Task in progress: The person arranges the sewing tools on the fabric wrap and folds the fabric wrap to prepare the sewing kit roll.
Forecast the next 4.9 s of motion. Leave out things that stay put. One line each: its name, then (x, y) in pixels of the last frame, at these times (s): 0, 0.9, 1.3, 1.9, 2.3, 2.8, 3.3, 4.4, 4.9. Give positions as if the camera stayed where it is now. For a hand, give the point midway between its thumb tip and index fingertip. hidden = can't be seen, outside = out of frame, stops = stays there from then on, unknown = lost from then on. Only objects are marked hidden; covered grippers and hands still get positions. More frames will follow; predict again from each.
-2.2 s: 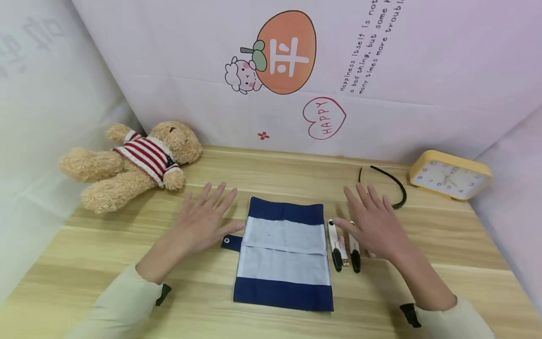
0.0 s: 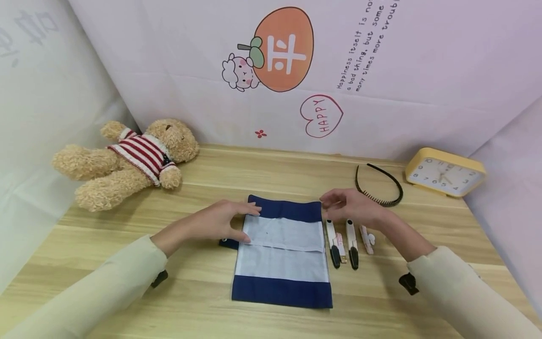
white and black snap clip: (333, 243) (329, 236) (327, 234) (333, 235) (331, 217) (311, 209) (287, 208) (268, 212) (264, 211)
left hand: (261, 227) (254, 245) (253, 247) (253, 246) (252, 244) (251, 243) (256, 239) stops
right hand: (328, 209) (330, 220) (328, 217) (330, 215) (331, 198) (313, 189) (292, 188) (278, 193) (276, 193)

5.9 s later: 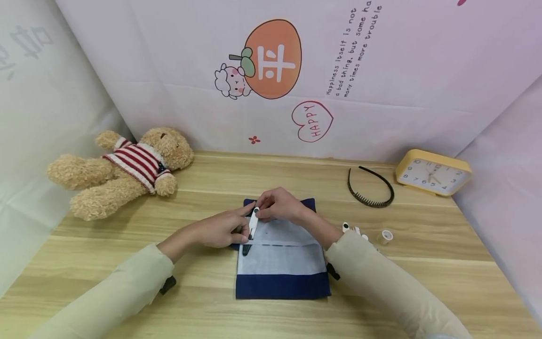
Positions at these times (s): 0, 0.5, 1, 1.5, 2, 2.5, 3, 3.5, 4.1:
white and black snap clip: (252, 231) (249, 238) (249, 242) stops
pink clip with gold tip: (337, 249) (337, 249) (337, 249) (337, 249) (337, 249) (337, 249) (337, 249) (335, 246) (327, 231)
left hand: (251, 242) (251, 240) (252, 240) (261, 232) (266, 234) (265, 240) (265, 240) (263, 243) (262, 245)
right hand: (261, 212) (259, 219) (259, 221) (285, 209) (310, 211) (331, 220) (337, 232) (338, 237) (334, 224)

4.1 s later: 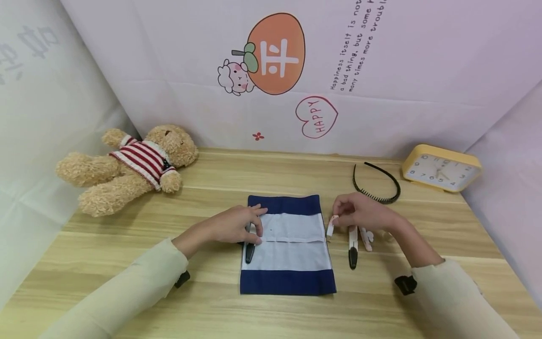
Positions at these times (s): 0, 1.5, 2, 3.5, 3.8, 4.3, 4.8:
pink clip with gold tip: (331, 228) (299, 219) (276, 220) (261, 223) (261, 223) (270, 221) (272, 223)
right hand: (339, 221) (305, 211) (284, 212) (268, 217) (268, 217) (277, 214) (278, 216)

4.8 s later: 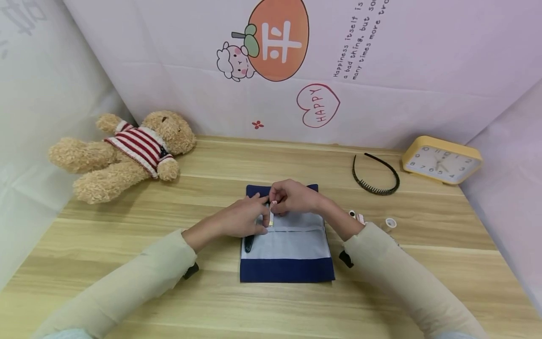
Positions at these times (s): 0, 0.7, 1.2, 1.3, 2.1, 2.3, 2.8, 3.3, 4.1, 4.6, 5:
pink clip with gold tip: (272, 214) (270, 219) (270, 216) (270, 216) (267, 225) (268, 228) (267, 232) stops
white and black snap clip: (352, 214) (352, 214) (352, 214) (352, 214) (352, 214) (352, 214) (352, 214) (352, 214) (352, 214) (352, 214) (351, 234)
left hand: (271, 233) (269, 231) (269, 228) (269, 227) (267, 227) (267, 227) (269, 227) (271, 219) (267, 220) (272, 227) (278, 231)
right hand: (277, 207) (275, 211) (276, 214) (275, 214) (273, 211) (273, 213) (275, 214) (300, 202) (344, 203) (356, 210) (354, 216)

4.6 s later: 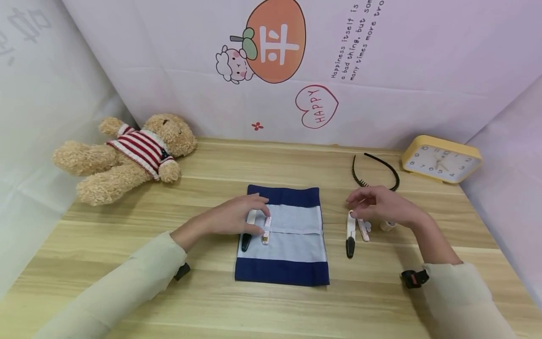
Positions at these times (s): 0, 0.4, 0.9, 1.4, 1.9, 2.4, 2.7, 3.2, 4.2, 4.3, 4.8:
white and black snap clip: (351, 234) (350, 234) (339, 228) (337, 220) (335, 208) (329, 186) (321, 182) (294, 194) (281, 210) (280, 217) (279, 223)
right hand: (356, 209) (353, 215) (351, 214) (349, 214) (347, 202) (337, 169) (329, 165) (305, 176) (291, 192) (289, 197) (287, 206)

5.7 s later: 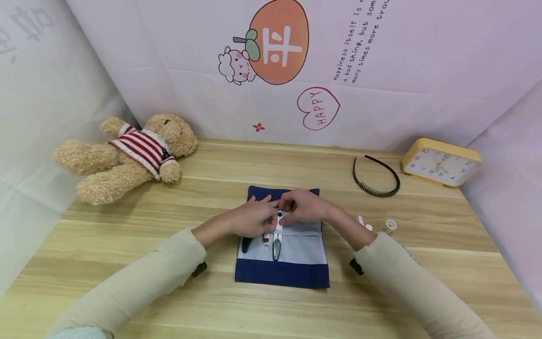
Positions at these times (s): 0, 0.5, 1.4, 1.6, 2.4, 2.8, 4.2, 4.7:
pale pink clip: (360, 220) (360, 220) (360, 220) (360, 220) (357, 219) (340, 205) (293, 219) (292, 231)
left hand: (278, 231) (279, 230) (277, 217) (277, 220) (290, 237) stops
right hand: (285, 218) (287, 220) (348, 208) (356, 213) (356, 211) (340, 195) (296, 206) (296, 219)

